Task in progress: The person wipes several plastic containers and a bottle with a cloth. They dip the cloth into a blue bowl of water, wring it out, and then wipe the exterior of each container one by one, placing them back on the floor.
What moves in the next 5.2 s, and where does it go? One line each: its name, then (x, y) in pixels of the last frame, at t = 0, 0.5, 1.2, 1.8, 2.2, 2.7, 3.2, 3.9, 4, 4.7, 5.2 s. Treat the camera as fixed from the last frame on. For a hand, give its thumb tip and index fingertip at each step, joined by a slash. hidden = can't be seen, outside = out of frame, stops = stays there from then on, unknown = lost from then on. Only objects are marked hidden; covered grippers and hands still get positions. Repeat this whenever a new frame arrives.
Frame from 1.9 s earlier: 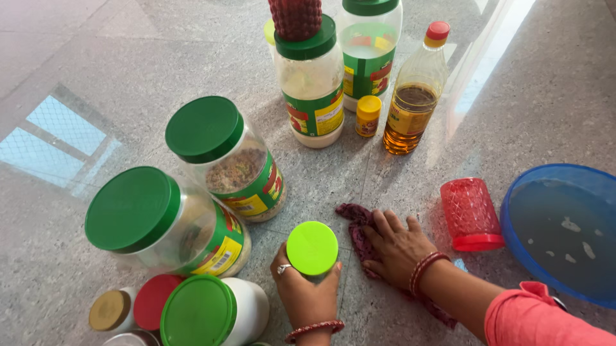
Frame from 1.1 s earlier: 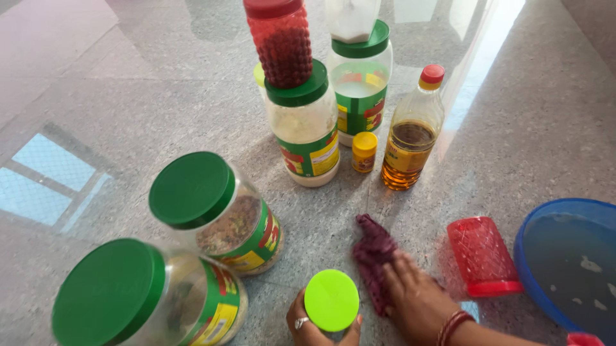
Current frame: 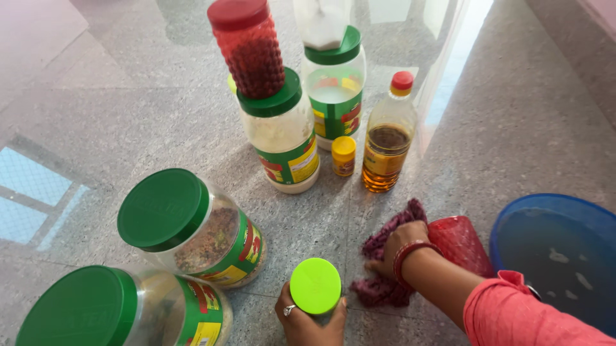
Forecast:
maroon patterned cloth: (385, 252) (403, 302) (402, 227) (426, 261) (423, 340) (488, 283) (550, 268) (537, 256) (536, 255) (612, 266) (605, 276)
empty red textured plastic jar: (460, 246) (477, 298) outside stops
left hand: (342, 302)/(287, 280) (357, 314)/(300, 285) (368, 312)/(318, 278) (370, 312)/(317, 275) (382, 336)/(331, 287) (465, 315)/(420, 253) (580, 331)/(565, 301) (591, 338)/(545, 313) (583, 316)/(559, 288) (579, 248)/(572, 253) outside/(610, 243)
right hand: (366, 269)/(405, 257) outside/(428, 331) (410, 233)/(421, 207) (405, 300)/(414, 257) outside (528, 305)/(503, 278) (582, 284)/(562, 254) (549, 297)/(532, 279) (554, 278)/(539, 270) outside/(610, 241) (608, 261)/(597, 248)

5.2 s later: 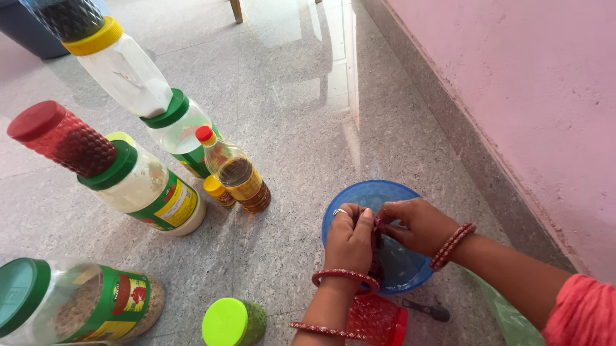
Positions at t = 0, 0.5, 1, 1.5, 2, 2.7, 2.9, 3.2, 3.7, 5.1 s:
maroon patterned cloth: (377, 242) (385, 246) (382, 255) (385, 225) (384, 246) (389, 246) (384, 235) (389, 224) (399, 209) (374, 221)
left hand: (368, 209)/(370, 218) (351, 215)/(351, 221) (367, 225)/(359, 226) (338, 225)/(342, 222) (364, 247)/(363, 224) (381, 266)/(373, 235) (387, 246)/(358, 205) (389, 236)/(374, 230) (395, 210)/(388, 208) (354, 207)/(380, 205)
right hand: (385, 229)/(381, 221) (390, 224)/(378, 223) (379, 242)/(382, 237) (407, 175)/(414, 176) (393, 242)/(381, 228) (394, 247)/(378, 236) (398, 218)/(388, 216) (411, 199)/(401, 196) (391, 244)/(388, 195) (382, 240)/(394, 229)

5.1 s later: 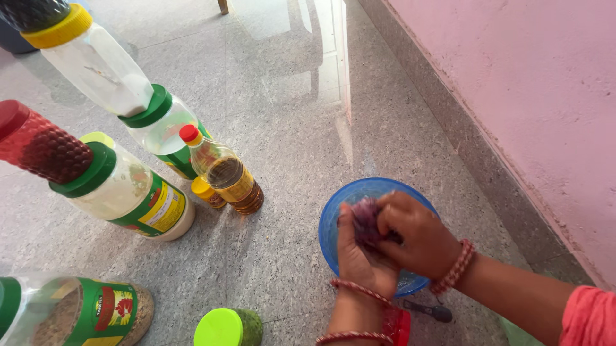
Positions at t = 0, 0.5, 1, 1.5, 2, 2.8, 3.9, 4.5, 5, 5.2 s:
maroon patterned cloth: (366, 221) (371, 228) (367, 221) (363, 215) (360, 209) hidden (391, 233) (358, 249) (239, 344) outside
left hand: (345, 207)/(371, 204) (403, 238)/(392, 228) (404, 257)/(399, 245) (375, 227)/(369, 225) (382, 230)/(373, 230) (396, 234)/(389, 230) (379, 232)/(371, 224) (370, 260)/(339, 230) (194, 324)/(214, 303) outside/(186, 322)
right hand: (374, 241)/(386, 229) (390, 234)/(372, 219) (388, 230)/(381, 217) (389, 230)/(389, 219) (385, 232)/(360, 216) (379, 215)/(385, 211) (405, 235)/(401, 225) (366, 249)/(352, 233) outside/(246, 332) outside/(215, 340)

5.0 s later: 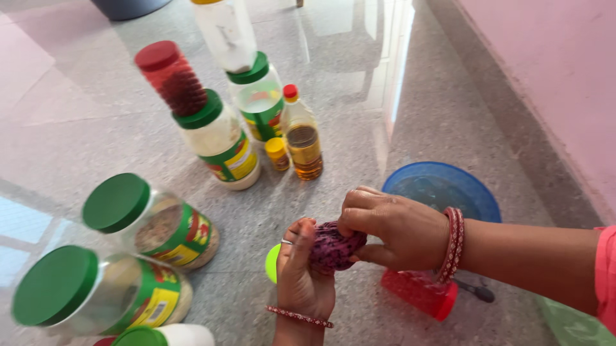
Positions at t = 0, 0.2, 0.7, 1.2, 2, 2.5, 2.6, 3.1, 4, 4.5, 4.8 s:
maroon patterned cloth: (335, 246) (300, 241) (291, 227) (278, 257) (309, 224) (283, 257) (291, 244) (333, 232) (264, 256) (312, 231) (311, 243)
small jar with lime-green lid and green contents: (274, 263) (274, 263) (274, 263) (274, 263) (274, 263) (293, 255) (298, 272) (295, 262) (250, 244) (275, 265) (282, 261)
left hand: (299, 225)/(309, 218) (263, 242)/(290, 225) (258, 240)/(258, 244) (250, 264)/(255, 237) (265, 272)/(252, 258) (313, 270)/(287, 256) (319, 266)/(285, 250) (312, 271)/(283, 245) (240, 243)/(242, 226) (252, 263)/(261, 217) (265, 242)/(246, 227)
right hand: (357, 256)/(349, 232) (317, 255)/(324, 231) (277, 201)/(293, 210) (277, 227)/(269, 227) (309, 206)/(302, 202) (282, 275)/(284, 246) (294, 255)/(303, 238) (331, 223)/(328, 218) (273, 291)/(268, 248) (302, 208)/(284, 217) (303, 224)/(296, 205)

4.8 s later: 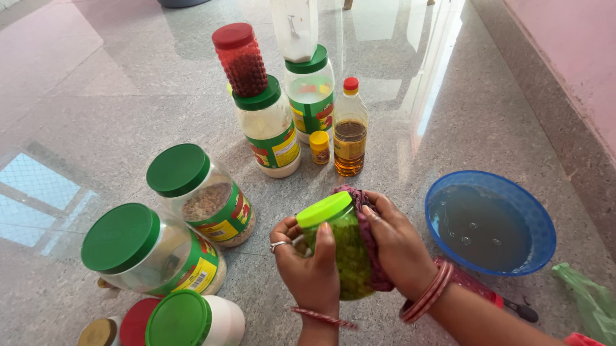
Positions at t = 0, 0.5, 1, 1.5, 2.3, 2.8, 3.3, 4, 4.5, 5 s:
maroon patterned cloth: (371, 233) (338, 210) (389, 242) (358, 211) (383, 258) (340, 287) (363, 193) (342, 239) (355, 204) (343, 229)
small jar with lime-green lid and green contents: (339, 246) (316, 239) (346, 251) (324, 226) (319, 241) (287, 230) (325, 263) (311, 237) (347, 258) (326, 242)
left hand: (325, 225)/(303, 209) (327, 216)/(318, 213) (326, 224)/(317, 205) (327, 213)/(321, 206) (298, 226)/(275, 208) (289, 215)/(241, 214) (287, 236)/(294, 237) (309, 221)/(311, 214) (314, 236)/(319, 208) (287, 227)/(294, 207)
right hand: (365, 212)/(357, 194) (340, 247)/(344, 203) (367, 206)/(341, 215) (344, 244)/(360, 197) (363, 231)/(332, 231) (344, 253)/(330, 270) (392, 176)/(396, 139) (330, 285)/(323, 237) (358, 199)/(352, 200) (332, 279)/(354, 203)

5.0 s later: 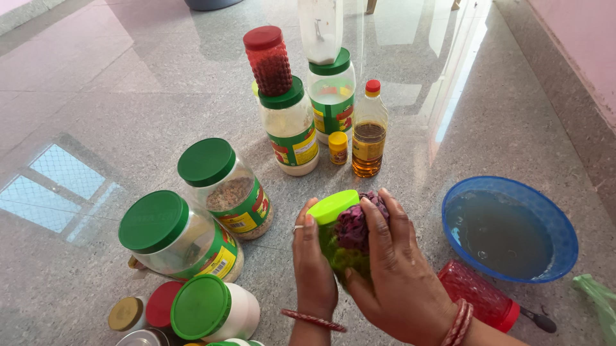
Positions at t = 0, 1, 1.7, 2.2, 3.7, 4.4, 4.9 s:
maroon patterned cloth: (358, 223) (377, 209) (363, 240) (355, 241) (434, 169) (371, 185) (338, 251)
small jar with lime-green lid and green contents: (341, 235) (346, 236) (273, 246) (261, 251) stops
empty red textured plastic jar: (479, 296) (479, 296) (479, 296) (479, 296) (364, 240) (357, 243) (302, 219)
left hand: (303, 220)/(309, 202) (342, 226)/(314, 202) (295, 250)/(244, 234) (275, 261)/(248, 245) (355, 227)/(344, 220) (322, 248)/(339, 211) (287, 216)/(306, 204)
right hand: (346, 271)/(370, 198) (382, 218)/(368, 213) (365, 236)/(367, 222) (361, 245)/(361, 224) (446, 156)/(452, 141) (375, 203)/(357, 191) (341, 281)/(336, 253)

